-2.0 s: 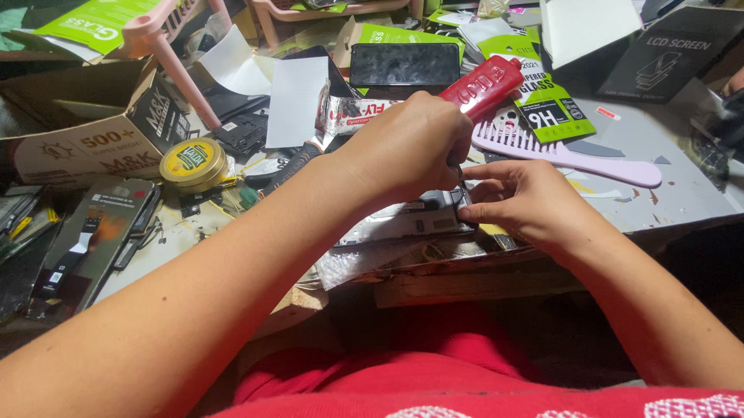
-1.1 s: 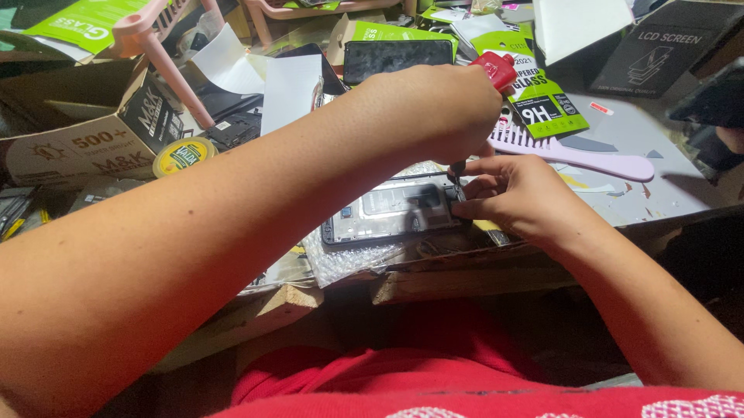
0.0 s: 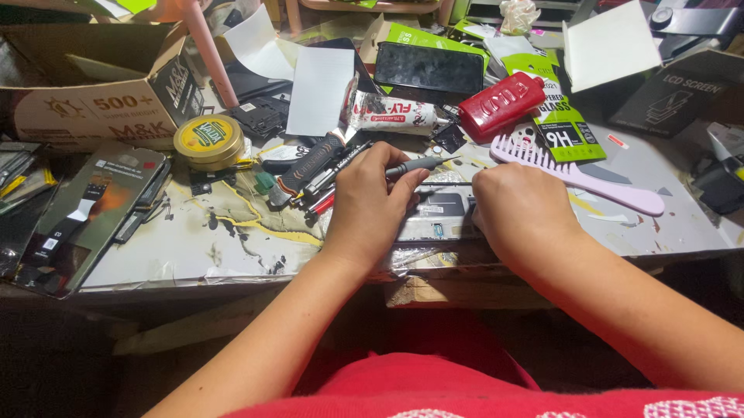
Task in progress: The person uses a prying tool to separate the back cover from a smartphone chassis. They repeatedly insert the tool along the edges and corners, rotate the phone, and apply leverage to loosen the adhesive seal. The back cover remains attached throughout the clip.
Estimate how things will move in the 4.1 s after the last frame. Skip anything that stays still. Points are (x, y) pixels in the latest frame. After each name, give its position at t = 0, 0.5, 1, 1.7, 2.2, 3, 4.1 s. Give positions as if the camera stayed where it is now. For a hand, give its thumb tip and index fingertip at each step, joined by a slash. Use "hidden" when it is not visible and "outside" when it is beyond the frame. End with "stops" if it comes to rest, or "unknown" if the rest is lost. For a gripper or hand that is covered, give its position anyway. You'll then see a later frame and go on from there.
opened Samsung smartphone: (428, 214) (423, 214) (420, 213) (429, 213) (448, 214) (443, 217) (426, 219)
gray precision screwdriver: (414, 166) (409, 162) (406, 161) (420, 177) (450, 189) (444, 188) (421, 178)
left hand: (422, 173)/(405, 170) (415, 168)/(397, 165) (411, 167)/(394, 162) (431, 182)/(413, 167) (447, 200)/(437, 181) (447, 198)/(439, 179) (421, 185)/(408, 167)
right hand: (488, 209)/(494, 206) (474, 211)/(492, 196) (474, 201)/(486, 199) (501, 173)/(493, 167) (498, 210)/(487, 187) (491, 203)/(486, 193) (485, 207)/(487, 197)

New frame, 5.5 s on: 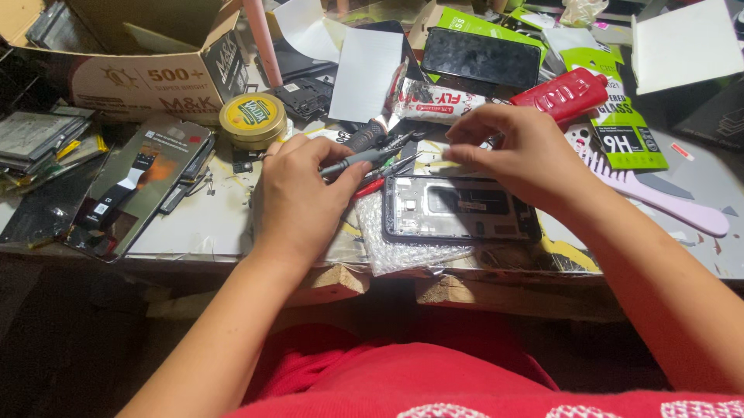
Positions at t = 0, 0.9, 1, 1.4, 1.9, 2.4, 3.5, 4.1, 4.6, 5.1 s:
opened Samsung smartphone: (459, 209) (462, 213) (469, 208) (544, 144) (500, 164) (503, 183) (503, 179) (504, 172) (508, 166) (511, 167)
gray precision screwdriver: (355, 161) (354, 207) stops
black and orange opener pry tool: (362, 138) (362, 138) (362, 138) (357, 143) (355, 109) (370, 150) (374, 111) (379, 96) (370, 96) (365, 118)
left hand: (364, 168)/(347, 161) (363, 219)/(347, 202) (373, 220)/(355, 203) (357, 160)/(340, 136) (349, 126)/(338, 108) (431, 165)/(380, 125) (434, 99)/(441, 108) (450, 104)/(419, 83) (439, 97)/(421, 86) (471, 120)/(401, 90)
right hand: (451, 157)/(454, 141) (493, 262)/(486, 172) (503, 261)/(501, 169) (545, 174)/(507, 178) (482, 187)/(472, 160) (471, 185)/(460, 168) (525, 174)/(482, 197) (512, 182)/(458, 177) (517, 159)/(489, 184) (538, 148)/(498, 203)

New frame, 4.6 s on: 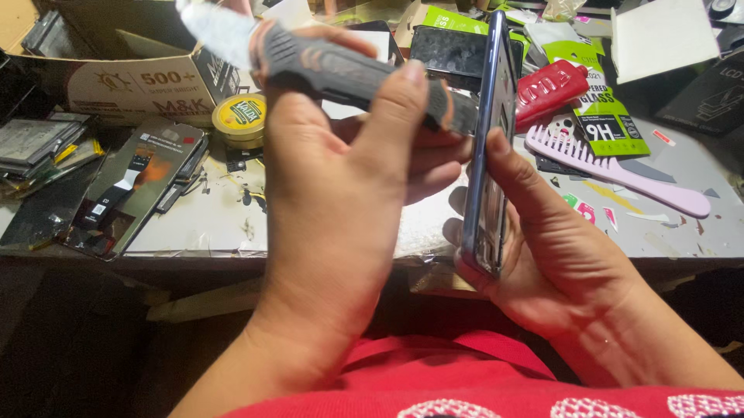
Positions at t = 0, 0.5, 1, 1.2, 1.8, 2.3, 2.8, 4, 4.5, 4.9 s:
opened Samsung smartphone: (491, 149) (492, 148) (494, 145) (504, 139) (516, 140) (498, 161) (527, 165) (524, 117) (530, 119) (532, 124)
black and orange opener pry tool: (349, 77) (343, 95) (353, 97) (368, 94) (468, 217) (417, 160) (418, 111) (408, 40) (417, 36) (399, 64)
left hand: (414, 75)/(398, 68) (443, 93)/(377, 69) (465, 117)/(402, 84) (475, 126)/(427, 99) (463, 203)/(476, 173) (442, 182)/(441, 191) (430, 131)/(402, 136) (485, 33)/(500, 68) (495, 33)/(505, 55) (476, 50)/(491, 65)
right hand: (497, 139)/(473, 167) (517, 128)/(480, 183) (515, 127)/(459, 154) (513, 128)/(482, 144) (480, 158)/(502, 140) (472, 169)/(481, 159) (521, 160)/(525, 167) (538, 116)/(518, 140) (538, 117)/(515, 137) (533, 111)/(503, 130)

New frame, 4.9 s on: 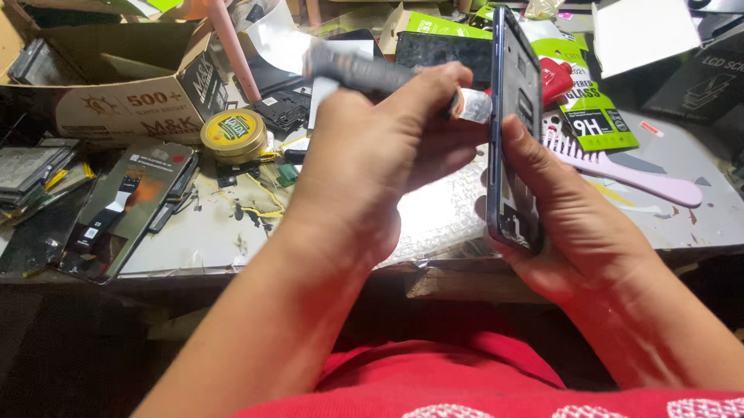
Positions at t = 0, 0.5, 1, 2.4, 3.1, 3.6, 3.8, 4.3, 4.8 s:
opened Samsung smartphone: (515, 130) (502, 146) (510, 149) (547, 130) (549, 140) (525, 156) (526, 149) (513, 152) (510, 142)
black and orange opener pry tool: (378, 79) (383, 147) (411, 122) (434, 103) (414, 113) (423, 111) (404, 130) (397, 153) (404, 126)
left hand: (452, 62)/(469, 75) (406, 109)/(434, 138) (445, 144)/(452, 158) (485, 125)/(469, 119) (469, 121)/(467, 121) (476, 134)/(457, 131) (463, 129)/(457, 127) (438, 144)/(450, 147) (469, 137)/(471, 132)
right hand: (515, 118)/(487, 137) (503, 138)/(467, 152) (477, 167)/(490, 135) (508, 133)/(534, 118) (519, 130)/(528, 124) (506, 154)/(514, 139) (502, 152)/(512, 132) (492, 151)/(477, 159) (514, 144)/(511, 147)

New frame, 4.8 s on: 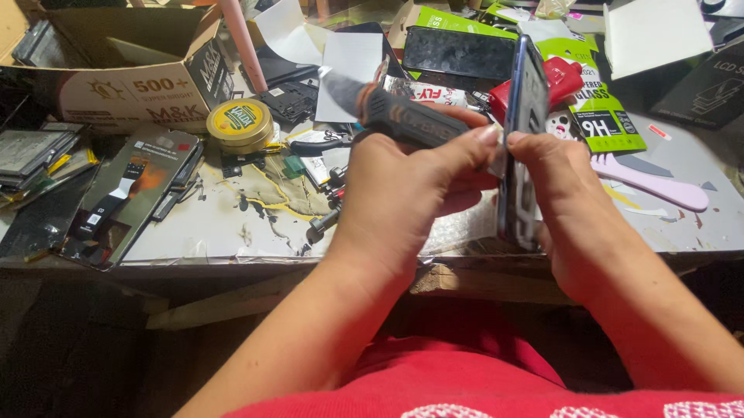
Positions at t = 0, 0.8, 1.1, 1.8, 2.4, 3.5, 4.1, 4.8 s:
opened Samsung smartphone: (524, 142) (542, 149) (526, 144) (537, 143) (512, 160) (508, 169) (490, 196) (473, 195)
black and orange opener pry tool: (418, 122) (409, 55) (453, 20) (502, 29) (405, 84) (425, 11) (356, 101) (333, 124)
left hand: (487, 134)/(488, 129) (471, 59)/(477, 65) (513, 33)/(484, 36) (537, 36)/(500, 24) (455, 63)/(460, 69) outside/(456, 23) (415, 83)/(419, 94) (382, 116)/(380, 128)
right hand: (529, 143)/(524, 147) (509, 126)/(492, 132) (490, 137)/(520, 133) (479, 143)/(556, 130) (491, 132)/(523, 142) (473, 156)/(508, 156) (458, 193)/(508, 163) (449, 242)/(489, 155)

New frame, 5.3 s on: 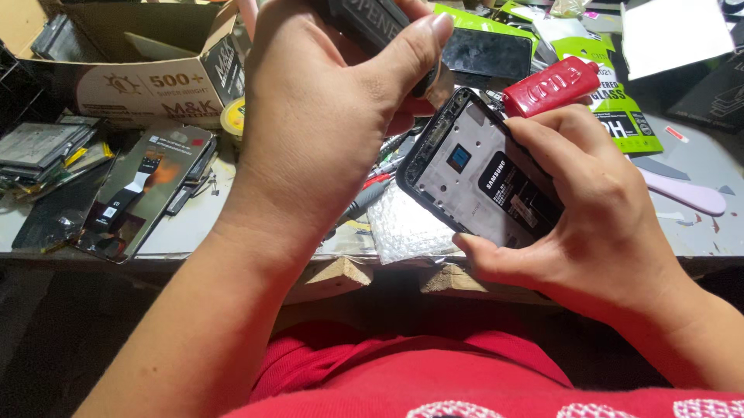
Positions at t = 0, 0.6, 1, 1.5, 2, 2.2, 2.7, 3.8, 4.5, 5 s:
opened Samsung smartphone: (494, 183) (488, 189) (463, 222) (455, 243) (459, 188) (462, 164) (488, 157) (480, 159) (479, 160) (479, 165)
black and orange opener pry tool: (378, 23) (403, 53) (339, 129) (364, 131) (357, 91) (377, 102) (458, 172) (376, 115) (423, 132) (374, 109)
left hand: (445, 18)/(433, 27) (458, 82)/(431, 72) (384, 123)/(387, 135) (406, 133)/(405, 143) (408, 110)/(407, 106) (423, 124)/(417, 115) (472, 159)/(476, 144) (432, 128)/(426, 126) (455, 147)/(439, 138) (424, 125)/(415, 139)
right hand: (471, 240)/(507, 124) (468, 249)/(499, 138) (450, 286)/(463, 175) (457, 306)/(428, 192) (483, 236)/(444, 117) (465, 210)/(503, 89) (540, 93)/(533, 95) (533, 99)/(531, 98) (524, 98)/(524, 102) (531, 103)/(532, 104)

